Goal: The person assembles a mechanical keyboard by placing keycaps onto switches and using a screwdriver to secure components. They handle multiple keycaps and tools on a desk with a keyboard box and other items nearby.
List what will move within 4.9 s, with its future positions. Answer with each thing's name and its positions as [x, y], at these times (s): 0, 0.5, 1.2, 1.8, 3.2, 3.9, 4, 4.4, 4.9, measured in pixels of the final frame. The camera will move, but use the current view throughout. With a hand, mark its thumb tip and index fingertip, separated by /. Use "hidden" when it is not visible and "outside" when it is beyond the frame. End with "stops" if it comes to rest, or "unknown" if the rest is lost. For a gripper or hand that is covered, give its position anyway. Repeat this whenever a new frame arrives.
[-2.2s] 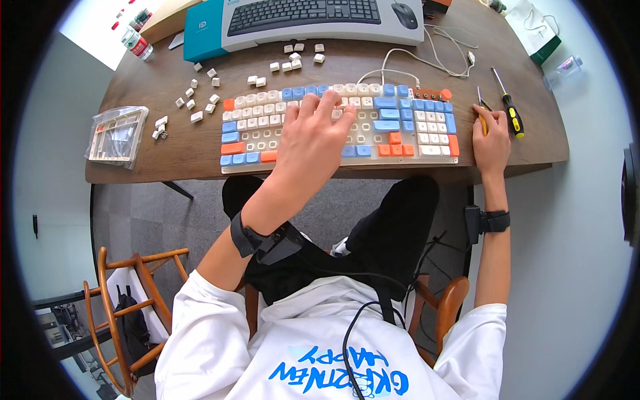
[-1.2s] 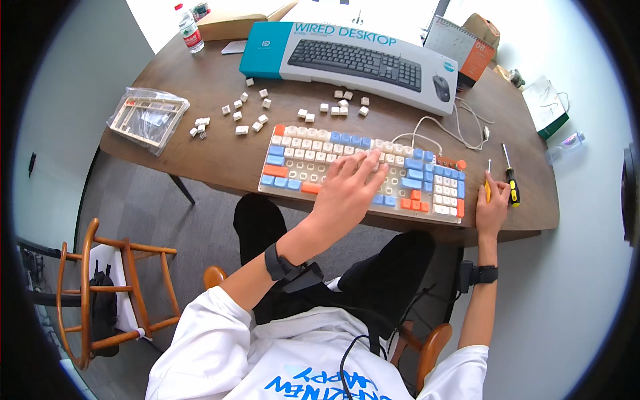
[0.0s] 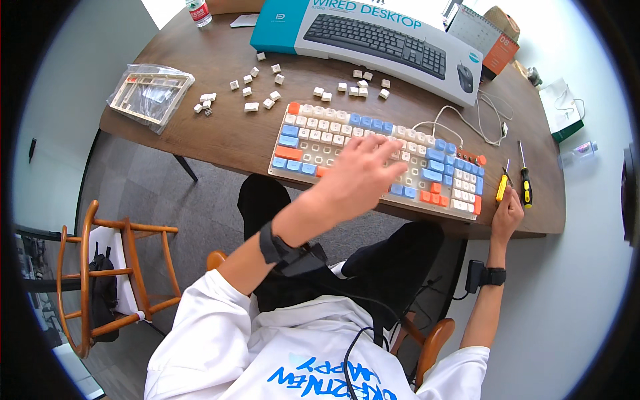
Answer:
left hand: [379, 173]/[402, 159] [369, 87]/[387, 77] [381, 98]/[387, 95] [386, 116]/[393, 114] [384, 169]/[392, 151] [408, 165]/[413, 155] [412, 165]/[417, 156] [409, 160]/[409, 156] [409, 165]/[409, 163]

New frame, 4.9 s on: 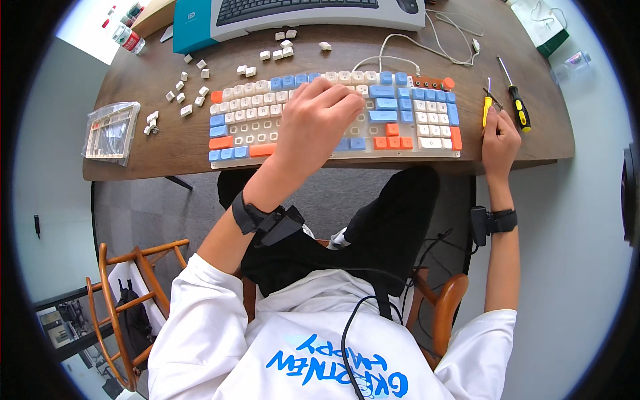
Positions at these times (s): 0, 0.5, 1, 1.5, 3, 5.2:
white keycap: [325, 46] [325, 46] [325, 46] [325, 46] [336, 47] [366, 102]
left hand: [358, 112]/[355, 110] [353, 116]/[355, 111] [331, 122]/[358, 106] [340, 111]/[357, 105] [220, 117]/[225, 112] [217, 118]/[223, 114]
right hand: [489, 108]/[491, 125] [489, 108]/[491, 124] [488, 106]/[492, 121] [502, 104]/[499, 122] [337, 53]/[320, 39] [381, 111]/[379, 105]

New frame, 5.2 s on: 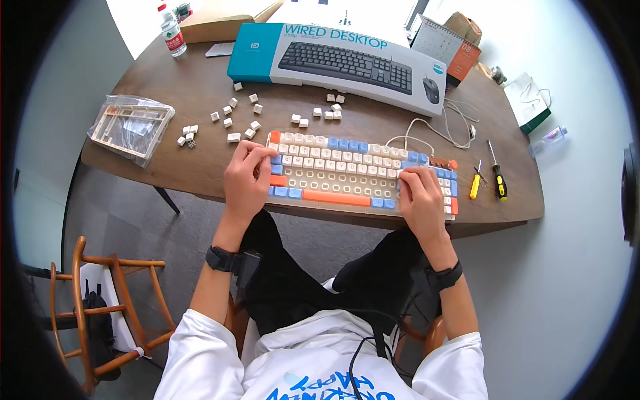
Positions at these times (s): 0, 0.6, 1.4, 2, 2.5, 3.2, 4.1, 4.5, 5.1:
left hand: [266, 154]/[272, 153] [267, 156]/[274, 154] [265, 153]/[274, 151] [259, 157]/[272, 150] [257, 157]/[271, 151] [249, 158]/[262, 152] stops
right hand: [402, 180]/[403, 176] [406, 187]/[403, 178] [409, 184]/[402, 176] [416, 179]/[407, 167] [414, 185]/[403, 176] [433, 183]/[426, 174] [403, 188]/[398, 176] [404, 189]/[399, 177] [413, 185]/[406, 175]

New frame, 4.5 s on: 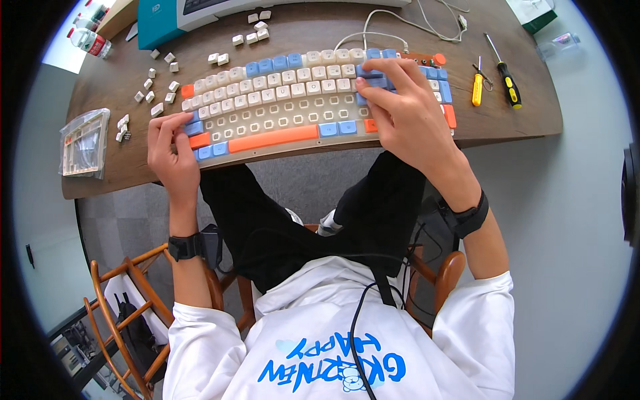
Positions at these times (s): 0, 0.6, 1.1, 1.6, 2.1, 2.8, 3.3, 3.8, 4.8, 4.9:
small yellow screwdriver: [477, 85] [477, 85] [477, 85] [475, 86] [489, 111] [403, 85] [389, 81] [408, 91] [402, 113] [402, 113]
left hand: [178, 127]/[188, 115] [177, 129]/[188, 118] [179, 127]/[189, 116] [182, 119]/[191, 105] [361, 108]/[367, 87] [376, 115]/[377, 99] stops
right hand: [375, 103]/[363, 88] [384, 96]/[370, 83] [461, 79]/[465, 56] [465, 90]/[471, 80] [491, 112]/[483, 93] [419, 89]/[411, 86] [413, 69]/[399, 64] [419, 89]/[416, 87] [405, 129]/[407, 109] [404, 130]/[406, 110]

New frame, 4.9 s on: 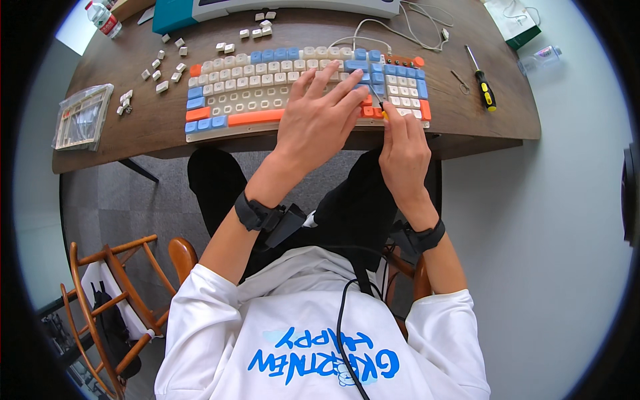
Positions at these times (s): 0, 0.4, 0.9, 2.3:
small yellow screwdriver: [383, 107] [382, 106] [390, 101] [384, 93]
left hand: [357, 107]/[362, 90] [356, 107]/[362, 88] [353, 105]/[359, 89] [357, 90]/[361, 75]
right hand: [384, 122]/[386, 104] [382, 122]/[385, 104] [399, 107]/[396, 98] [394, 101]/[390, 92]

